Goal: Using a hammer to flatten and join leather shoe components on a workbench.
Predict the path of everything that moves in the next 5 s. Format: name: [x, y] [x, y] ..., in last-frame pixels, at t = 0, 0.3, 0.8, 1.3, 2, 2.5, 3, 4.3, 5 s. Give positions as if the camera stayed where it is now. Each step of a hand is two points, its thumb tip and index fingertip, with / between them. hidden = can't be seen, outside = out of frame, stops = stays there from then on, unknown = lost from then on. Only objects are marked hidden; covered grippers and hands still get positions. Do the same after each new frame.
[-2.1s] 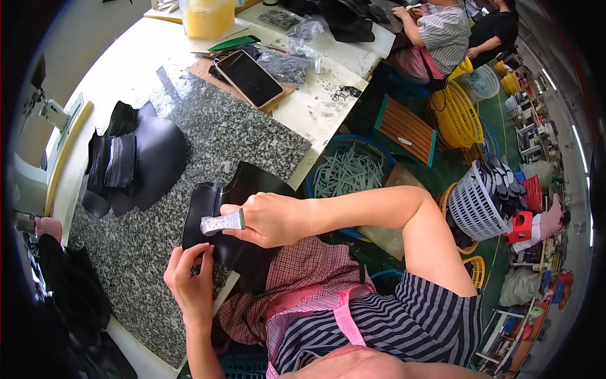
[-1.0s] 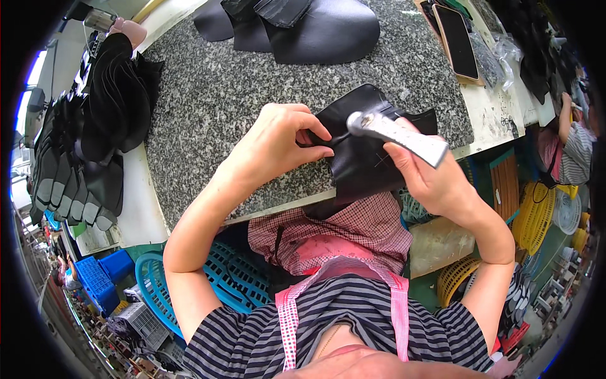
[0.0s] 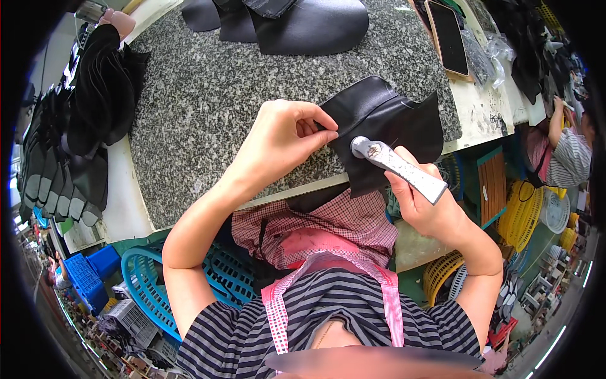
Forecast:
steel hammer with wooden handle: [396, 165] [396, 163] [381, 144] [368, 154] [442, 117] [386, 139] [348, 163] [444, 72] [427, 138]
black leather shoe upper: [383, 128] [382, 127] [382, 124] [381, 123] [371, 150] [311, 182] [202, 245] hidden hidden
black leather shoe upper: [309, 23] [309, 23] [309, 23] [309, 23] [309, 23] [309, 23] [309, 23] [321, 80] [329, 177]
left hand: [332, 139]/[331, 131] [329, 140]/[326, 127] [331, 155]/[322, 126] [329, 163]/[323, 124] [368, 130]/[337, 99] [289, 133]/[309, 141] [191, 251]/[192, 234] [322, 49]/[318, 12] [310, 139]/[314, 116]
right hand: [390, 176]/[393, 168] [392, 175]/[395, 165] [389, 163]/[378, 141] [374, 171]/[367, 157] [407, 133]/[421, 116] [357, 154]/[361, 134] [323, 180]/[325, 173] [433, 73]/[428, 77] [419, 152]/[415, 145]

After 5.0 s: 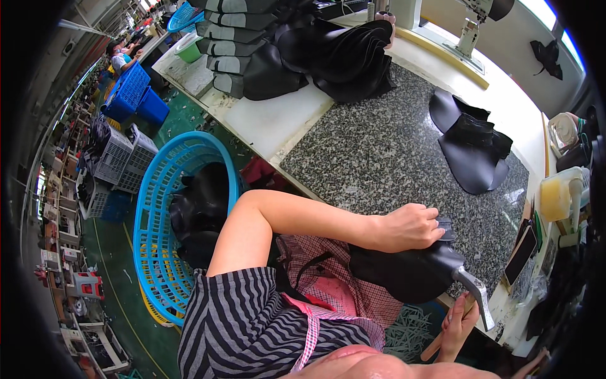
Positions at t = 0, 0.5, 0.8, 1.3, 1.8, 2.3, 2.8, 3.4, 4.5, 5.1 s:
steel hammer with wooden handle: [472, 294] [453, 290] [451, 294] [453, 292] [472, 274] [473, 270] [457, 272] [485, 271] [457, 265] [461, 274]
black leather shoe upper: [409, 267] [425, 265] [424, 270] [424, 264] [427, 268] [430, 268] [425, 268] [427, 266] [421, 262] [423, 262]
left hand: [425, 239]/[437, 230] [443, 245]/[445, 239] [435, 256]/[442, 252] [436, 252]/[441, 242] [436, 253]/[441, 242] [430, 250]/[437, 238] [430, 251]/[437, 239] [422, 248]/[427, 237] [414, 246]/[420, 236] [417, 252]/[420, 242]
right hand: [462, 297]/[461, 293] [444, 293]/[445, 285] [443, 295]/[447, 291] [446, 297]/[451, 291] [467, 279]/[466, 270] [464, 276]/[464, 264] [457, 275]/[457, 265] [463, 270]/[461, 257] [449, 268]/[446, 260] [449, 276]/[447, 274]

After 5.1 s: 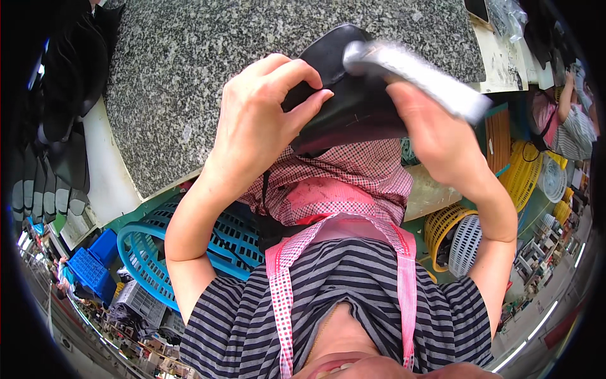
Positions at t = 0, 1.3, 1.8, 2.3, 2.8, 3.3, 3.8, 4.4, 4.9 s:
steel hammer with wooden handle: [412, 72] [402, 53] [383, 78] [415, 74] [416, 83] [416, 86] [412, 86] [413, 86] [415, 78]
black leather shoe upper: [346, 97] [335, 91] [331, 94] [379, 56] [381, 56] [381, 57] [377, 58] [375, 57] [376, 53]
left hand: [324, 95]/[312, 83] [298, 95]/[294, 83] [301, 86]/[298, 80] [332, 77]/[326, 58] [321, 73]/[325, 59] [326, 67]/[327, 46] [310, 61]/[311, 48] [319, 75]/[311, 55] [323, 77]/[312, 57]
right hand: [397, 97]/[392, 85] [393, 77]/[379, 60] [373, 96]/[370, 81] [404, 91]/[398, 78] [405, 94]/[402, 87] [404, 99]/[410, 93] [404, 98]/[411, 92] [406, 98]/[410, 91] [409, 92]/[411, 86]

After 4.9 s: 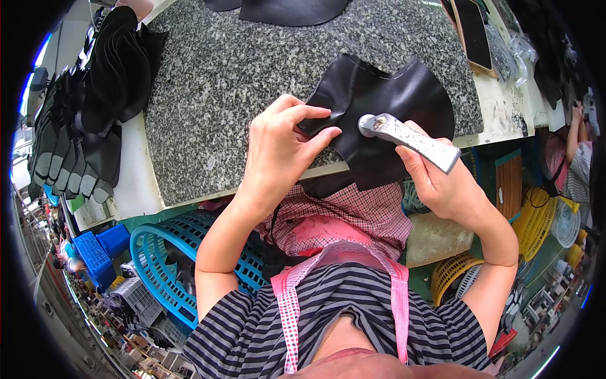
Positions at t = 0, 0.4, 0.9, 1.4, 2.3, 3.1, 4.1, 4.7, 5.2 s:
steel hammer with wooden handle: [409, 137] [389, 109] [387, 115] [398, 148] [382, 142] [388, 161] [377, 135] [386, 166] [391, 163]
black leather shoe upper: [381, 112] [378, 113] [379, 111] [378, 114] [377, 111] [377, 114] [376, 115] [372, 119] [370, 121]
left hand: [333, 131]/[325, 112] [335, 130]/[328, 109] [337, 133]/[328, 111] [326, 132]/[325, 123] [329, 139]/[323, 118] [324, 137]/[322, 127] [325, 140]/[318, 124] [321, 133]/[321, 119] [315, 124]/[314, 113]
right hand: [402, 151]/[406, 145] [393, 129]/[379, 110] [389, 142]/[380, 130] [387, 164]/[389, 134] [381, 156]/[369, 128] [380, 169]/[382, 148] [380, 160]/[369, 138] [377, 179]/[373, 151] [380, 179]/[377, 147]

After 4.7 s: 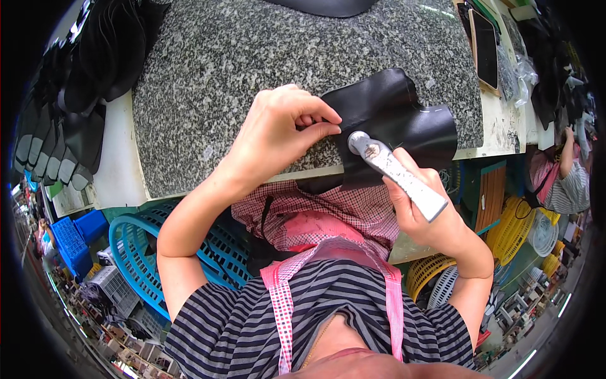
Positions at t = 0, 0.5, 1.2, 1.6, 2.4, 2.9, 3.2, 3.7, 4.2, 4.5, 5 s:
steel hammer with wooden handle: [396, 171] [398, 168] [400, 124] [383, 155] [438, 95] [448, 105] [430, 123] [408, 130] [415, 138] [551, 211] [552, 269]
black leather shoe upper: [386, 123] [385, 125] [379, 126] [390, 121] [388, 135] [379, 140] [354, 159] [323, 173] [246, 185] hidden hidden
left hand: [332, 130]/[334, 116] [327, 120]/[329, 109] [334, 141]/[329, 94] [343, 147]/[322, 87] [365, 132]/[367, 68] [399, 109]/[379, 110] [359, 100]/[371, 117] [301, 141]/[319, 142] [200, 177]/[212, 161] [177, 160]/[173, 140] [106, 98]/[83, 81]
right hand: [386, 183]/[384, 155] [387, 183]/[386, 150] [388, 139]/[380, 122] [372, 161]/[373, 158] [402, 113]/[411, 106] [411, 117]/[415, 115] [391, 150]/[400, 138] [365, 156]/[384, 145] [375, 164]/[390, 157] [498, 298]/[518, 229] [494, 326]/[533, 260]

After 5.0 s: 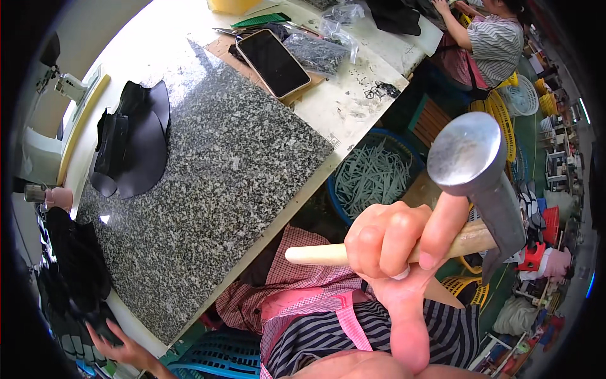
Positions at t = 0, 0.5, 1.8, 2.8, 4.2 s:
steel hammer with wooden handle: [478, 213] [292, 195] [290, 221] [274, 167] [246, 226]
black leather shoe upper: [134, 152] [139, 159] [244, 263] [251, 258] [248, 259]
left hand: [103, 308]/[86, 304] [128, 145]/[111, 144] [226, 227]/[228, 220] [233, 223]/[224, 213] [226, 239]/[212, 224]
right hand: [391, 356]/[414, 245] [255, 258]/[281, 228] [290, 240]/[284, 227] [272, 205]/[264, 187] [247, 234]/[240, 223]

